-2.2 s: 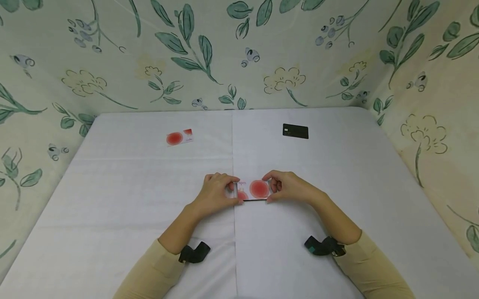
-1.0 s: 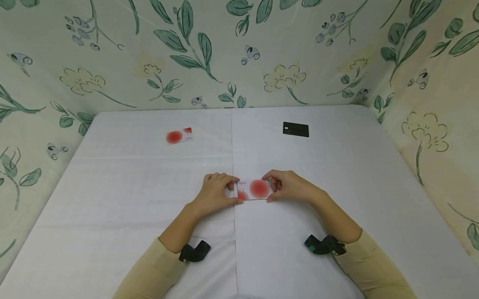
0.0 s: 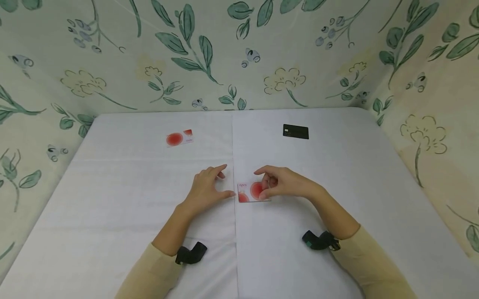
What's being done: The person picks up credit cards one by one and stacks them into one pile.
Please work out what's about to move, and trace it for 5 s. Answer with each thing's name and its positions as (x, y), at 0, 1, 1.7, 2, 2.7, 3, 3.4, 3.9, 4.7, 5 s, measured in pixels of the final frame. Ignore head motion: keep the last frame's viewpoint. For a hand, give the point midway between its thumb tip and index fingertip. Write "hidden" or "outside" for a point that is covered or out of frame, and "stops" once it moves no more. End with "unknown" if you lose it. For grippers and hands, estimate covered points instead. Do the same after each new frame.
left hand: (234, 180) (206, 161) (181, 151) (176, 149) (171, 145) (173, 145) (174, 145) (175, 146) (174, 145) (176, 149)
right hand: (261, 186) (239, 155) (219, 141) (211, 141) (198, 145) (194, 146) (195, 149) stops

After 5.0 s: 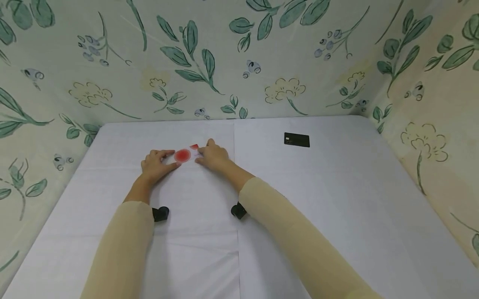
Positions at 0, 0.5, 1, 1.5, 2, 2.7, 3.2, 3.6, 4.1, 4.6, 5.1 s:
left hand: (179, 157) (180, 161) (180, 162) (181, 166) (182, 162) (189, 161) (188, 161) (188, 157) (186, 155) (185, 153) (190, 154)

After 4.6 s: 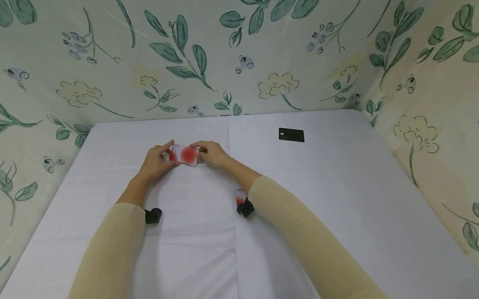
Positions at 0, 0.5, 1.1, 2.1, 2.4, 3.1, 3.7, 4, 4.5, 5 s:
white card with red circles: (184, 154) (189, 154) (195, 153) (208, 155) (212, 156) (223, 162) (233, 169) (238, 172) (246, 178) (252, 184)
left hand: (179, 151) (184, 153) (189, 154) (201, 157) (205, 159) (216, 165) (225, 172) (230, 175) (239, 180) (243, 187)
right hand: (196, 150) (198, 154) (207, 154) (219, 155) (224, 156) (237, 163) (247, 170) (252, 173) (260, 180) (264, 186)

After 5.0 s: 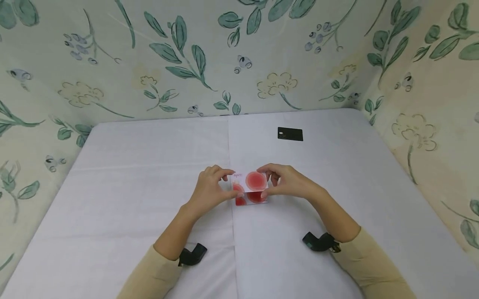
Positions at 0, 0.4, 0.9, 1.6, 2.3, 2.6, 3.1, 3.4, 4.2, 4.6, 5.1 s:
white card with red circles: (250, 182) (250, 188) (254, 191) (249, 192) (249, 193) (249, 193) (253, 198) stops
left hand: (241, 185) (243, 190) (243, 195) (241, 197) (241, 197) (241, 197) (246, 187) (254, 179) (266, 156) (272, 149) (280, 141)
right hand: (263, 184) (266, 189) (266, 193) (264, 196) (264, 196) (264, 196) (271, 183) (279, 172) (296, 149) (299, 144) (301, 143)

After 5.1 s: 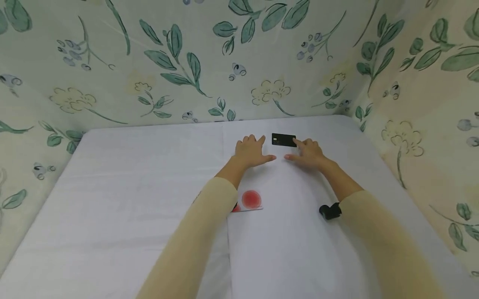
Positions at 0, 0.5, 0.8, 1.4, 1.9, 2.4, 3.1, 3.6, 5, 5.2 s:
black chip card: (284, 140) (283, 141) (282, 143) (277, 148) (274, 152) (273, 154) (272, 158) (272, 158) (268, 161) (265, 165)
left hand: (274, 146) (281, 151) (281, 152) (275, 159) (271, 162) (266, 155) (265, 157) (265, 157) (263, 162) (259, 166)
right hand: (294, 148) (292, 150) (292, 151) (288, 154) (288, 151) (288, 154) (286, 157) (287, 157) (281, 161) (279, 166)

